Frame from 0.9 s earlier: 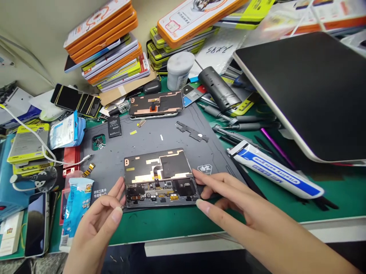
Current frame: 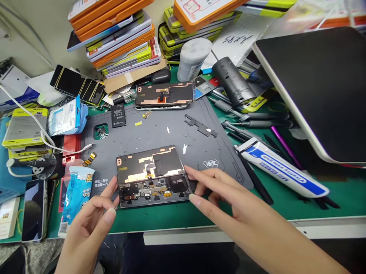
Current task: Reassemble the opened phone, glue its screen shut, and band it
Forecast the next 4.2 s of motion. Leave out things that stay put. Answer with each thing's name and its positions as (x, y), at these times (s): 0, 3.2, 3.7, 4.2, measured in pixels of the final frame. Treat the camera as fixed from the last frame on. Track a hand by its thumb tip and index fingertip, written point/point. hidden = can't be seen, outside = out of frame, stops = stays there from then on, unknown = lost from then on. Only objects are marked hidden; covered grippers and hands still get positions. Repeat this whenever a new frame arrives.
opened phone with attached screen: (153, 177) (160, 178) stops
small metal connector bracket: hidden hidden (173, 252) (158, 235)
left hand: (113, 206)/(111, 213) (184, 248)/(192, 244) (158, 253)/(165, 258) (148, 233)/(152, 246)

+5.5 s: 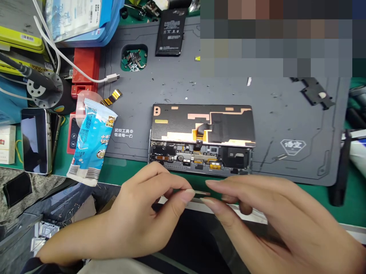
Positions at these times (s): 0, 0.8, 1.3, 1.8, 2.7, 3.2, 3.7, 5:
small metal connector bracket: (201, 193) (205, 157) (199, 153) (200, 152) stops
left hand: (187, 192)/(191, 194) (180, 199)/(189, 173) (178, 193)/(194, 164) (182, 189)/(193, 163) (178, 183)/(191, 153) (178, 187)/(195, 155) (179, 190)/(195, 159) (184, 187)/(195, 154)
right hand: (188, 198)/(197, 185) (218, 163)/(218, 160) (210, 157)/(209, 156) (211, 157)/(208, 153) (212, 163)/(210, 155) (219, 166)/(213, 155) (216, 167)/(209, 154) (216, 166)/(211, 152)

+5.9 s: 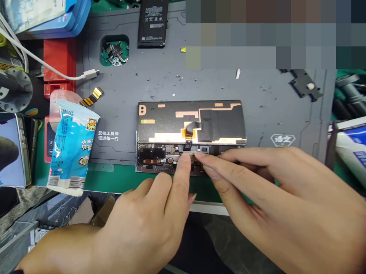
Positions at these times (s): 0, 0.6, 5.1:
black plastic board cover: (303, 83) (303, 83) outside
right hand: (212, 173)/(200, 157) (220, 163)/(214, 150) outside/(309, 163)

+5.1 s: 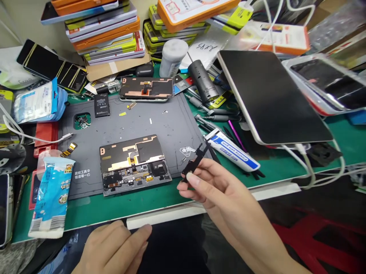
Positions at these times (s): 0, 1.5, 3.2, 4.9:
black plastic board cover: (195, 161) (128, 198) (142, 207) (161, 217)
right hand: (185, 171)/(187, 168) (136, 192)/(133, 185) (160, 205)/(154, 192) (146, 220)/(152, 216)

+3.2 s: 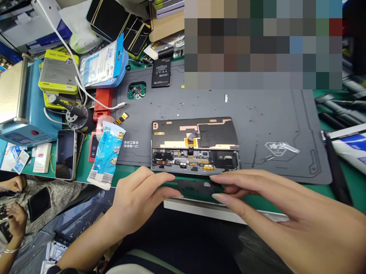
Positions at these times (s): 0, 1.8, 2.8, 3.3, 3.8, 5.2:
black plastic board cover: (199, 187) (231, 207) (195, 161) (195, 161) (188, 161) (192, 163)
left hand: (182, 192)/(172, 180) (187, 207)/(200, 191) (164, 177)/(168, 170) (167, 179)/(173, 173) (165, 177)/(170, 166) (172, 177)/(181, 163)
right hand: (223, 193)/(215, 177) (207, 203)/(207, 200) unknown

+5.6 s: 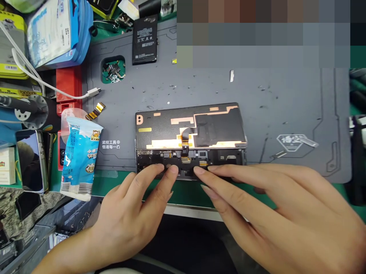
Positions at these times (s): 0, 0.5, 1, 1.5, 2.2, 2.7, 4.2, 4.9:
black plastic board cover: (183, 166) (175, 161) (176, 161) (180, 165) (181, 163) (182, 164) (174, 160) (174, 160)
left hand: (159, 189)/(173, 170) (153, 185)/(170, 167) (151, 182)/(171, 168) (149, 186)/(169, 172) (150, 188)/(167, 173) (149, 188)/(167, 172) (144, 185)/(165, 171) (151, 182)/(169, 169)
right hand: (211, 186)/(197, 171) outside (254, 179)/(246, 162) (219, 169)/(213, 158) (217, 169)/(212, 168) (217, 170)/(212, 167) outside (324, 143)/(311, 144)

